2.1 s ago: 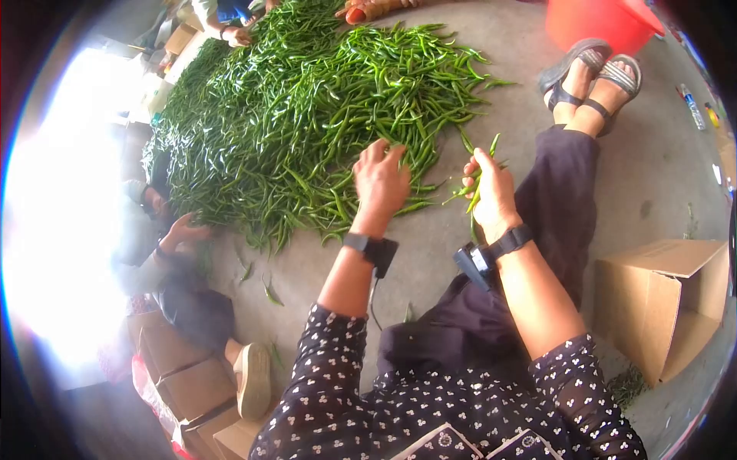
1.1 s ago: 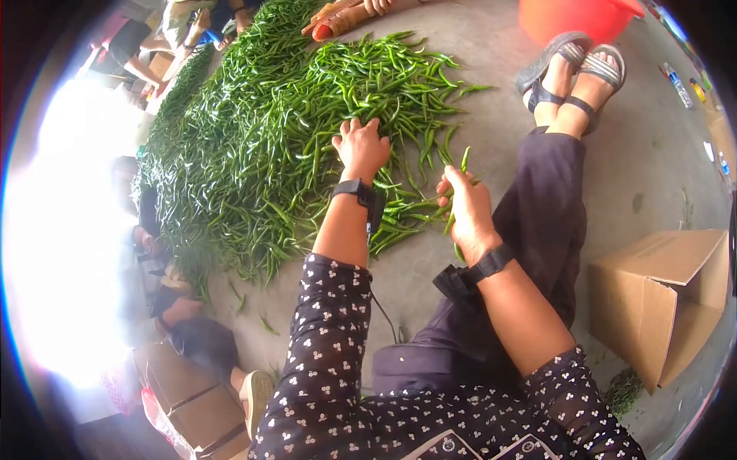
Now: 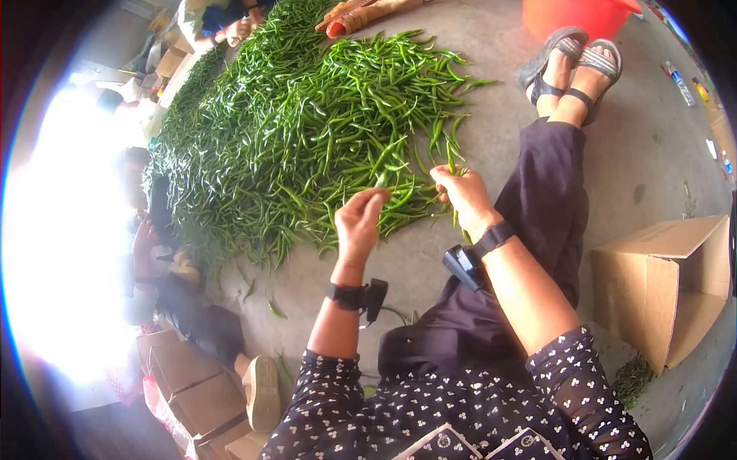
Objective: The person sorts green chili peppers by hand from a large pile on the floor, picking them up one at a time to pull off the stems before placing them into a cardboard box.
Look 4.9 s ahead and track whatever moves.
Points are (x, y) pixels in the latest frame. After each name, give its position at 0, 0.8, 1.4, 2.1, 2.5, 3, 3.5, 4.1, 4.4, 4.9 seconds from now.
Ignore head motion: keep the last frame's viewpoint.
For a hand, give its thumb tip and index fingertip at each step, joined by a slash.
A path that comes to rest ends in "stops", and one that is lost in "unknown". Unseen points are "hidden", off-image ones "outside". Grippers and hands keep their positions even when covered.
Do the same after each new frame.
small bunch of green chilies: (453, 184) (445, 191) (447, 193) (446, 194) (443, 191) (436, 175) (446, 177) (449, 182) stops
handful of green chilies: hidden hidden hidden hidden hidden (365, 95) (406, 155) hidden hidden hidden
left hand: (379, 197)/(384, 191) (331, 212)/(316, 192) (378, 242)/(373, 213) (530, 427)/(539, 428) (367, 123)/(359, 101) (399, 107)/(377, 82) (398, 191)/(406, 172) (330, 168)/(332, 155) (379, 148)/(368, 124) (345, 206)/(344, 188)

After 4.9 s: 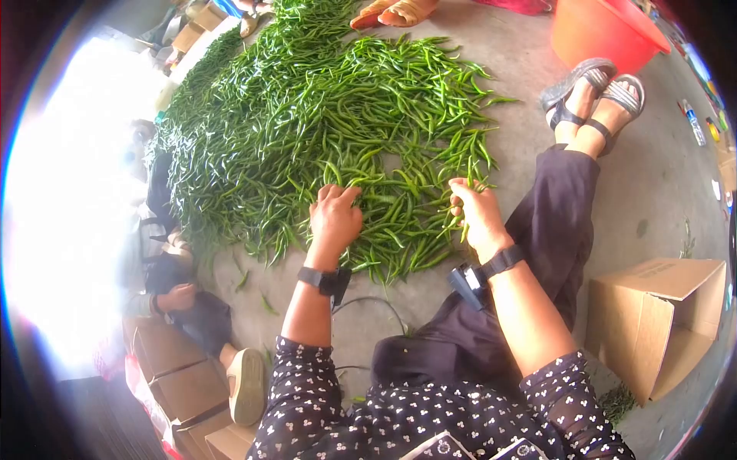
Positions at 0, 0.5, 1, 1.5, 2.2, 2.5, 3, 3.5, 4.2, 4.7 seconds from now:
handful of green chilies: hidden (319, 174) (379, 173) hidden hidden hidden hidden hidden hidden hidden
handful of green chilies: hidden hidden hidden hidden hidden (306, 125) (311, 131) (305, 164) (356, 220) hidden
left hand: (355, 209)/(356, 190) (332, 184)/(318, 160) (398, 217)/(402, 204) (349, 168)/(332, 156) (342, 148)/(315, 117) (328, 142)/(298, 100) (326, 144)/(299, 107) (314, 182)/(303, 157) (375, 262)/(391, 244) (321, 206)/(303, 190)

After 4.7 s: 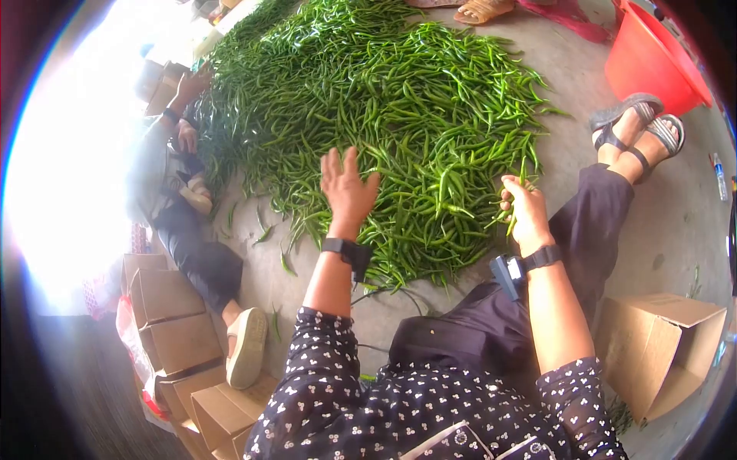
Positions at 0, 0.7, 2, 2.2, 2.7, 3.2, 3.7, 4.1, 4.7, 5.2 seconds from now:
small bunch of green chilies: (516, 198) (515, 199) (498, 199) (497, 201) (496, 204) (503, 185) (501, 175) (509, 198) stops
handful of green chilies: hidden hidden hidden hidden hidden hidden (414, 100) (421, 149) hidden hidden
left hand: (371, 172)/(356, 153) (331, 201)/(321, 192) (480, 168)/(493, 176) (470, 171)/(468, 176) (321, 201)/(313, 203) (430, 101)/(400, 69) (423, 117)/(417, 92) (404, 179)/(408, 163) (330, 199)/(321, 188) (379, 180)/(374, 174)
right hand: (507, 180)/(505, 181) (506, 178)/(504, 180) (479, 193)/(479, 194) (477, 198)/(480, 199) (481, 191)/(485, 191) (486, 176)/(486, 177) (482, 173)/(483, 174) (493, 182)/(494, 184) (494, 182)/(496, 183) (488, 188)/(485, 180)

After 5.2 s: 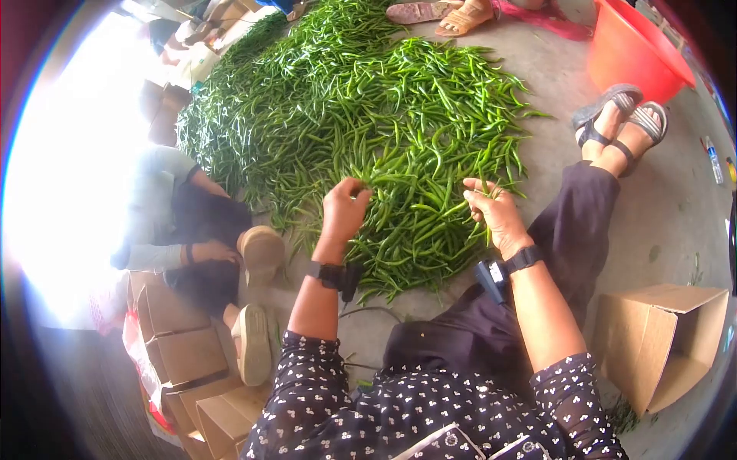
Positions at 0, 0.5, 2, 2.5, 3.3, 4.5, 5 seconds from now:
small bunch of green chilies: (485, 200) hidden (491, 203) (498, 201) (498, 187) (505, 186) (498, 188)
left hand: (367, 193)/(362, 188) (360, 177)/(365, 177) (448, 216)/(453, 207) (497, 252)/(495, 236) (541, 125)/(540, 103) (455, 161)/(461, 158) (420, 162)/(420, 156)

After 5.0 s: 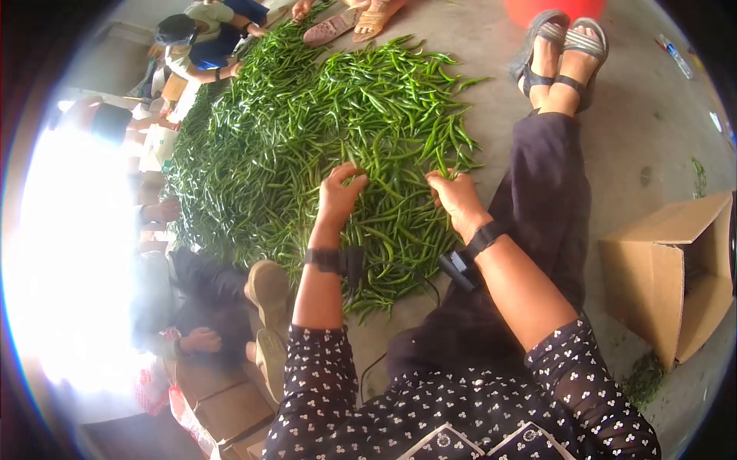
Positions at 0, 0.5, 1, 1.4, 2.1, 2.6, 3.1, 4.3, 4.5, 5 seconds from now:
small bunch of green chilies: (444, 175) (429, 187) (439, 180) (433, 175) (439, 178) (426, 194) (418, 210) (420, 207) (416, 205) (436, 193)
green chili pepper: (351, 163) (391, 187) hidden hidden hidden hidden hidden hidden hidden hidden
green chili pepper: hidden hidden hidden hidden (314, 170) (388, 198) (394, 204) hidden hidden hidden
left hand: (361, 179)/(361, 172) (393, 206)/(399, 201) (360, 161)/(359, 155) (351, 154)/(347, 153) (309, 162)/(310, 156) (365, 187)/(364, 187) (363, 199)/(361, 198) (392, 272)/(393, 249) (334, 263)/(329, 254) (355, 209)/(331, 181)
right hand: (432, 178)/(429, 178) (411, 192)/(410, 192) (421, 180)/(423, 183) (416, 177)/(417, 182) (421, 180)/(423, 183) (410, 196)/(411, 200) (403, 228)/(407, 222) (410, 211)/(415, 211) (408, 211)/(408, 212) (416, 189)/(414, 190)

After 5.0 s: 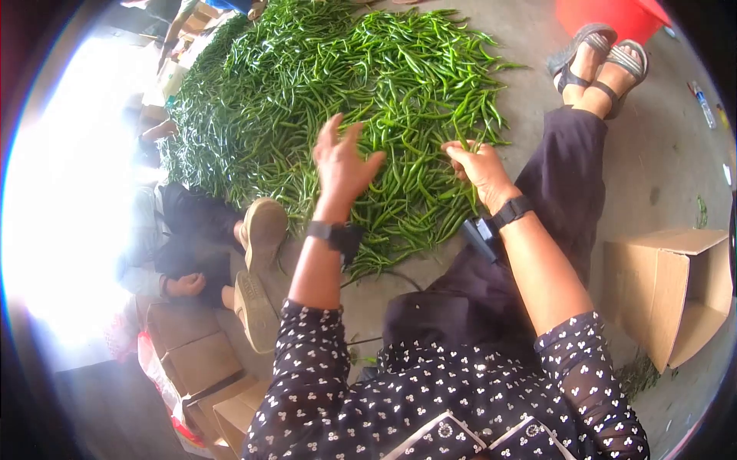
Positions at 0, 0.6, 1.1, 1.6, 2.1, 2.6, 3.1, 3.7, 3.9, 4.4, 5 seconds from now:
small bunch of green chilies: (468, 155) (472, 153) (472, 144) (452, 130) (444, 125) (457, 134) (472, 147) (480, 154) (480, 153) (477, 152) (480, 161)
handful of green chilies: hidden (395, 129) (339, 98) hidden hidden hidden hidden hidden hidden hidden hidden
handful of green chilies: hidden hidden hidden (298, 99) (303, 104) (324, 100) (384, 113) hidden hidden hidden hidden
left hand: (378, 155)/(359, 121) (412, 161)/(417, 122) (336, 115)/(320, 89) (310, 111)/(292, 85) (307, 118)/(294, 93) (328, 112)/(319, 92) (394, 156)/(403, 125) (400, 203)/(400, 191) (352, 130)/(351, 126) (358, 122)/(356, 122) (321, 261)/(316, 260)
right hand: (448, 146)/(444, 147) (457, 139)/(451, 141) (458, 140)/(452, 139) (435, 133)/(430, 134) (427, 128)/(421, 129) (441, 131)/(438, 133) (461, 139)/(456, 140) (465, 139)/(465, 141) (464, 141)/(464, 142) stops

